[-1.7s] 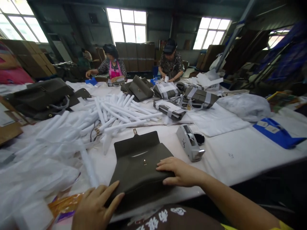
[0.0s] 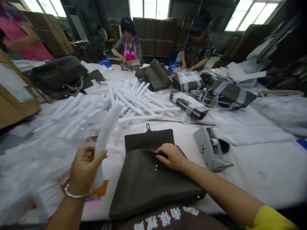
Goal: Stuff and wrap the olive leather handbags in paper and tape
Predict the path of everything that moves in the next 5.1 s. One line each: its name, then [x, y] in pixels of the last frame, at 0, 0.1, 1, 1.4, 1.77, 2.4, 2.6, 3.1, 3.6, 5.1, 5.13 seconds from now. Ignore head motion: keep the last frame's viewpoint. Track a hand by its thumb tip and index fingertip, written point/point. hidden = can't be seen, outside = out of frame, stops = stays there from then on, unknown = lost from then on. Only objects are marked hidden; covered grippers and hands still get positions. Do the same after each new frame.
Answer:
olive leather handbag: [153, 179] [153, 181] [158, 174] stops
white foam roll: [105, 137] [125, 129] [160, 147] [159, 148] [158, 150] [156, 150] [155, 151] [160, 148] [159, 147] [154, 148] [154, 147]
thin translucent wrapping strip: hidden hidden [160, 136] [157, 135] [163, 138] [164, 138] [163, 139] [105, 130] hidden hidden hidden
left hand: [105, 151]/[99, 147] [116, 150]/[110, 140] [156, 138]/[154, 137] [138, 130]/[138, 130] [152, 137]/[158, 134] [155, 139]/[164, 132] [158, 134]/[161, 134] [102, 137]/[100, 133] [122, 143]/[121, 138] [138, 156]/[138, 151] [138, 156]/[138, 151]
right hand: [158, 157]/[158, 155] [159, 164]/[159, 162] [158, 160]/[156, 157] [158, 159]/[155, 154] [158, 164]/[155, 155] [156, 164]/[154, 155] [156, 165]/[153, 156] [156, 159]/[154, 152] [156, 154]/[152, 147] [157, 157]/[153, 148] [157, 156]/[153, 148]

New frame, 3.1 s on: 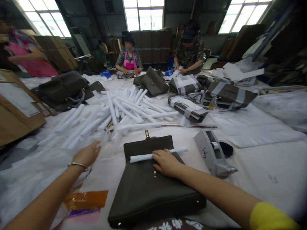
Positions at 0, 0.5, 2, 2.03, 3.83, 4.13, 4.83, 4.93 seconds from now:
left hand: [100, 147]/[99, 143] [120, 151]/[119, 146] [137, 164]/[137, 159] [137, 164]/[137, 158] unknown
right hand: [155, 166]/[152, 160] [154, 161]/[151, 154] [155, 164]/[152, 155] [155, 164]/[152, 154] [151, 113]/[154, 113] [156, 113]/[158, 111] [171, 95]/[171, 96] [173, 91]/[175, 93]

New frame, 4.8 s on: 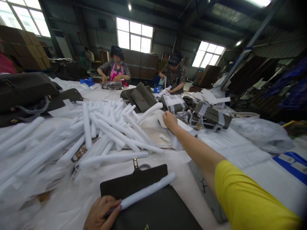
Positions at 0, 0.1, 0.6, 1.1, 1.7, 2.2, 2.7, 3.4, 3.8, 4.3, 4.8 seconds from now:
white foam roll: hidden [147, 192] [133, 210] [139, 207] [145, 203] [145, 202] [143, 204] [145, 206] [141, 218] [141, 221] [141, 215]
white wrapping paper sheet: [158, 119] [159, 119] [149, 197] outside [141, 219] [143, 222] [142, 226] [144, 228] outside outside outside
right hand: [165, 116]/[165, 117] [169, 113]/[170, 114] [163, 220]/[158, 221] outside outside/[153, 190] [156, 216]/[157, 197] [158, 207]/[159, 194] [164, 200]/[169, 189] outside/[148, 215] outside outside

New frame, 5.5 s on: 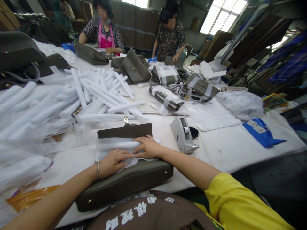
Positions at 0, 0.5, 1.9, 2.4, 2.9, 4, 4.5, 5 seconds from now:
white wrapping paper sheet: [127, 154] [126, 153] [132, 161] [129, 163] [129, 166] [127, 158] [127, 157] [127, 155]
left hand: [127, 164]/[135, 158] [127, 164]/[136, 163] [132, 155]/[135, 154] [130, 159]/[136, 157] [135, 160]/[134, 160] unknown
right hand: [136, 157]/[134, 154] [134, 157]/[134, 152] [147, 156]/[140, 153] [144, 162]/[134, 165] [144, 162]/[136, 168] [166, 140]/[166, 150] [158, 148]/[164, 152] [157, 145]/[162, 145]

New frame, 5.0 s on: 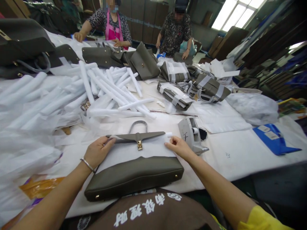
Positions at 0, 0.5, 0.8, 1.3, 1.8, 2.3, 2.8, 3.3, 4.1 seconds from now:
white wrapping paper sheet: [135, 152] [132, 152] [134, 153] [133, 153] [134, 152] [135, 151] [136, 150] [133, 153] [143, 155]
left hand: [115, 140]/[114, 143] [110, 138]/[110, 144] [108, 140]/[105, 143] [105, 143]/[104, 142] unknown
right hand: [166, 144]/[170, 145] [161, 141]/[162, 141] [163, 142]/[165, 141] [165, 141]/[164, 139] [161, 141]/[156, 136] [160, 141]/[154, 134] [160, 138]/[162, 132] [152, 152]/[147, 146] [172, 146]/[168, 137]

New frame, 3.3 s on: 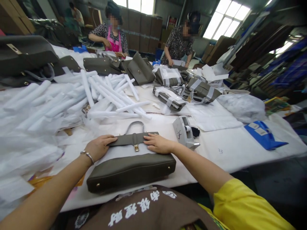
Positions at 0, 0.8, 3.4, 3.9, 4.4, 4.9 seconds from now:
olive leather handbag: [132, 162] [134, 166] [137, 156] stops
white wrapping paper sheet: [130, 151] [138, 150] [132, 147] stops
long translucent wrapping strip: hidden hidden [161, 107] [171, 142] [172, 148] [173, 147]
left hand: [108, 145]/[116, 139] [115, 161]/[116, 152] unknown
right hand: [147, 148]/[143, 143] [164, 141]/[161, 134] [159, 114]/[160, 113] [173, 145]/[172, 143] [177, 165]/[174, 161] [179, 170]/[175, 162]

